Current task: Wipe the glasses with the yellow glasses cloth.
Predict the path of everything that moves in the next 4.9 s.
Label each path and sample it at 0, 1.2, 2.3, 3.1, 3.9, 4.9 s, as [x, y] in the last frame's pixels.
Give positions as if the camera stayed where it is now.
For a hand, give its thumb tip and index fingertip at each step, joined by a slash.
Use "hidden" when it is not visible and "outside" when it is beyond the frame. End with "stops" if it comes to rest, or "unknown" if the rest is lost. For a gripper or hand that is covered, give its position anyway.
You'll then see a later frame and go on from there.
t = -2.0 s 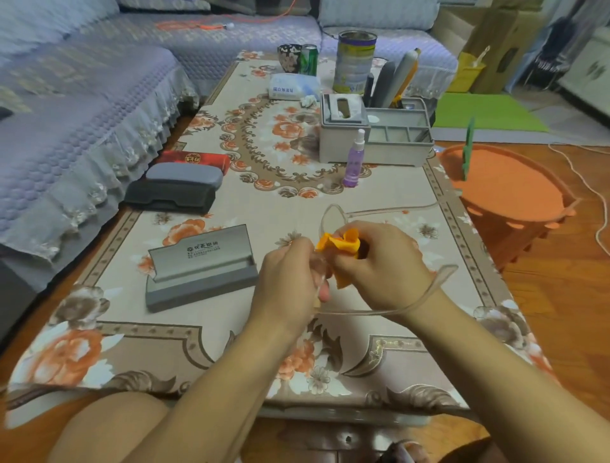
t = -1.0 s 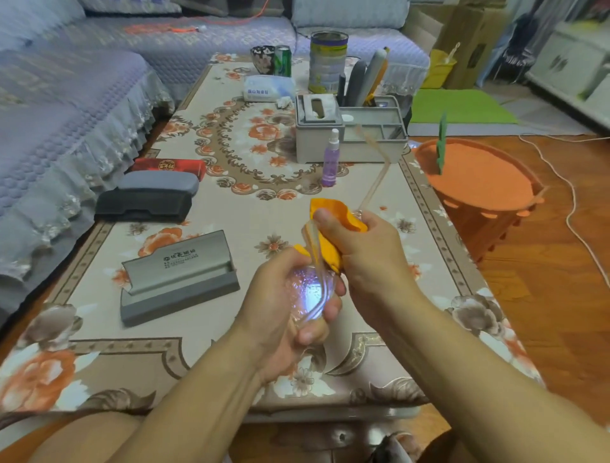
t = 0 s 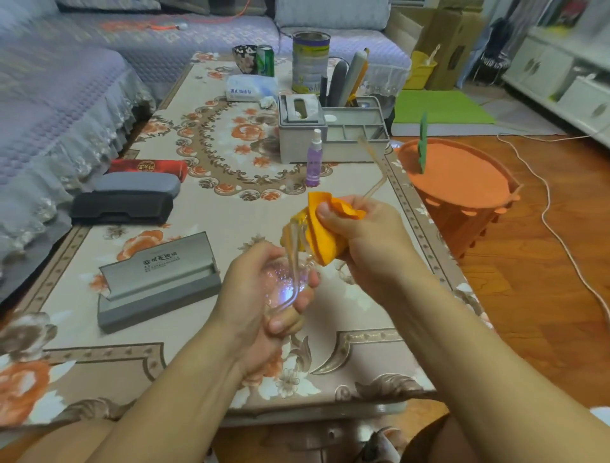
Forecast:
clear-framed glasses: [305, 253] [273, 248] [273, 315] [233, 282] [254, 294] [248, 299]
yellow glasses cloth: [326, 226] [304, 253] [287, 305] [354, 234] [345, 258] [259, 360]
left hand: [287, 251]/[315, 280] [238, 242]/[273, 238] [230, 210]/[289, 256] [111, 226]/[209, 231] [165, 225]/[239, 237] [163, 210]/[242, 236]
right hand: [317, 211]/[318, 212] [293, 254]/[292, 249] [277, 313]/[284, 299] [344, 206]/[348, 209] [336, 196]/[356, 207] [254, 343]/[252, 332]

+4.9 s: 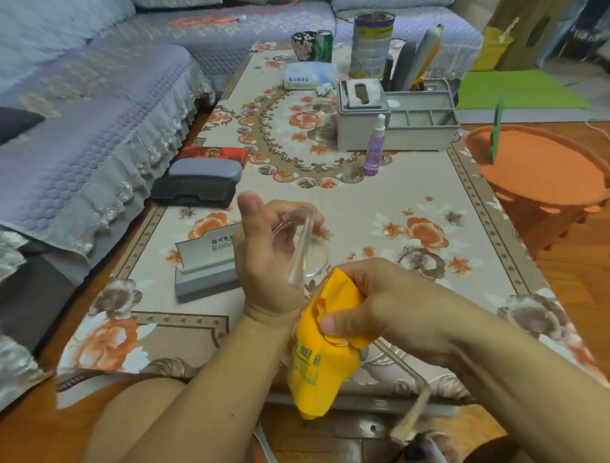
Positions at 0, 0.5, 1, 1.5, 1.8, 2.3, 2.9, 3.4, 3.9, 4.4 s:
clear-framed glasses: [319, 282] [315, 275] [316, 283] [312, 276] [326, 280] [316, 271] [314, 254] [323, 277] [313, 271] [315, 269]
yellow glasses cloth: [327, 342] [318, 329] [330, 348] [333, 362] [322, 339] [315, 320] [347, 277] [332, 317] [324, 325] [316, 313]
left hand: [251, 189]/[315, 219] [236, 188]/[316, 229] [246, 198]/[321, 230] [240, 184]/[313, 225] [268, 195]/[338, 242] [252, 185]/[313, 229] [220, 198]/[292, 213] [246, 192]/[323, 232] [235, 188]/[311, 225] [235, 191]/[306, 228]
right hand: [322, 325]/[321, 314] [324, 301]/[302, 305] [312, 351]/[304, 334] [323, 351]/[312, 358] [311, 341]/[306, 326] [308, 294]/[304, 302] [338, 273]/[332, 268] [319, 316]/[320, 305] [322, 333]/[307, 322] [307, 291]/[304, 301]

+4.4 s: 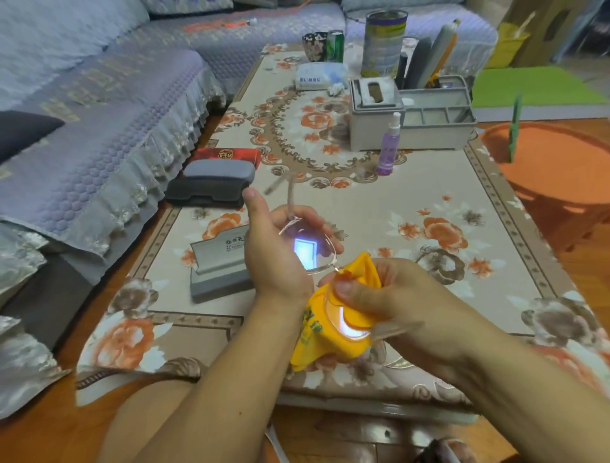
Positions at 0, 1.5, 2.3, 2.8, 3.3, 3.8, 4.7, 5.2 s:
yellow glasses cloth: [335, 315] [358, 290] [363, 292] [353, 321] [348, 326] [343, 326] [339, 321] [334, 317]
left hand: [252, 191]/[324, 227] [247, 198]/[320, 218] [255, 201]/[322, 230] [261, 196]/[334, 226] [268, 194]/[339, 230] [281, 191]/[348, 235] [272, 191]/[337, 230] [271, 188]/[332, 229]
right hand: [327, 292]/[323, 302] [350, 273]/[344, 277] [372, 263]/[365, 239] [343, 290]/[360, 300] [339, 288]/[332, 316] [327, 311]/[322, 318] [336, 302]/[315, 307] [342, 275]/[326, 307]

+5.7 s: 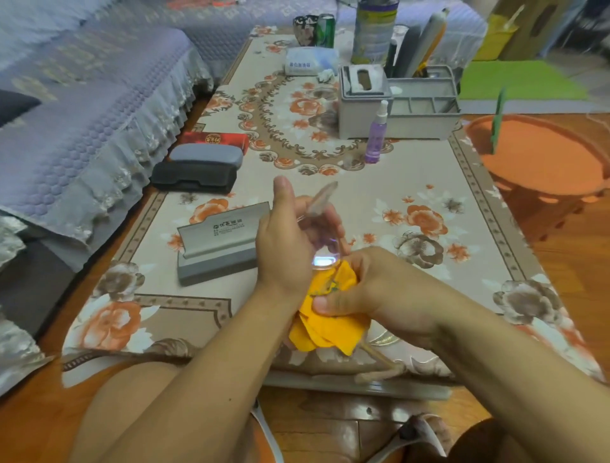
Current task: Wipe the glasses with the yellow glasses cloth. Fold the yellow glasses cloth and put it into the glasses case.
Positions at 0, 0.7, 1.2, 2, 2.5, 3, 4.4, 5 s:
clear-framed glasses: [330, 263] [359, 298] [372, 316] [395, 304] [383, 270] [394, 244] [414, 197] [414, 197]
yellow glasses cloth: [331, 310] [347, 300] [354, 303] [350, 276] [374, 324] [391, 269] [386, 254] [344, 277]
left hand: [280, 177]/[335, 222] [304, 197]/[358, 247] [328, 203]/[372, 258] [353, 225]/[363, 227] [339, 201]/[349, 199] [339, 206]/[349, 199] [363, 245]/[371, 246] [349, 241]/[342, 259]
right hand: [314, 302]/[307, 302] [327, 280]/[320, 290] [330, 289]/[316, 272] [342, 240]/[334, 256] [380, 335]/[353, 321] [397, 242]/[381, 265] [410, 249]/[392, 249] [342, 269]/[349, 252]

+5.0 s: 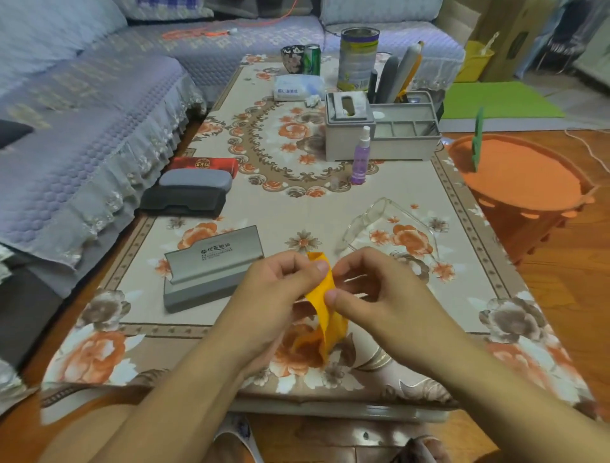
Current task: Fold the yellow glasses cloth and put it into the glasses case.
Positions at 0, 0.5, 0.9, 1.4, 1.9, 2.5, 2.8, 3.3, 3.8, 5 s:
yellow glasses cloth: [326, 304] [330, 279] [333, 281] [333, 279] [343, 277] [348, 222] [344, 247] [348, 259] [347, 273] [340, 259]
left hand: [330, 268]/[323, 286] [311, 249]/[333, 260] [311, 250]/[332, 254] [319, 254]/[340, 263] [282, 218]/[297, 240] [293, 257]/[252, 138] [294, 242]/[295, 186] [287, 247]/[309, 230] [274, 257]/[308, 258] [280, 247]/[301, 233]
right hand: [324, 295]/[332, 278] [340, 261]/[317, 240] [338, 261]/[315, 241] [323, 287]/[309, 253] [389, 222]/[362, 232] [402, 257]/[402, 183] [418, 229]/[400, 201] [415, 240]/[409, 227] [428, 242]/[407, 255] [396, 249]/[389, 247]

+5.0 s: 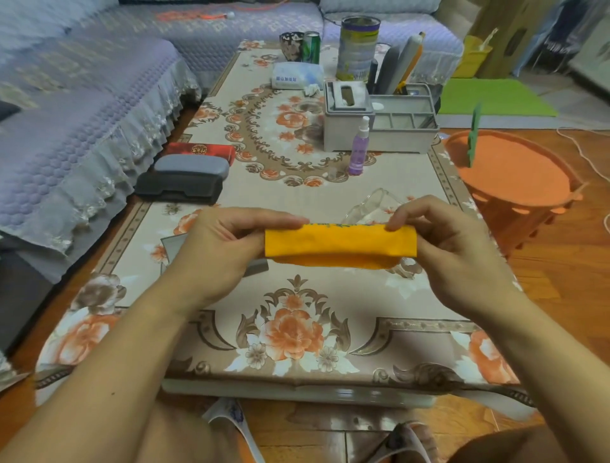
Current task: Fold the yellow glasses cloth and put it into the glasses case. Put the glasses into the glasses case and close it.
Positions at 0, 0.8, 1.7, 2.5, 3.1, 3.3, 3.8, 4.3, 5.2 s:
clear-framed glasses: [379, 210] [379, 210] [379, 210] [379, 218] [361, 244] [349, 230] [337, 222] [356, 224] [206, 198]
yellow glasses cloth: [340, 244] [221, 258] [201, 262] [224, 256] stops
left hand: [280, 233]/[302, 218] [188, 258]/[187, 228] [162, 266]/[180, 281] [351, 250]/[350, 209] [354, 245]/[356, 247] [347, 235]/[350, 236] [332, 219]/[334, 219] [357, 239]/[359, 239] [189, 199]/[210, 213]
right hand: [394, 237]/[389, 234] [282, 252]/[268, 235] [258, 245]/[251, 260] [419, 214]/[420, 209] [414, 216]/[406, 212] [370, 241]/[363, 239] [380, 238]/[378, 220] [379, 241]/[372, 221] [199, 208]/[214, 196]

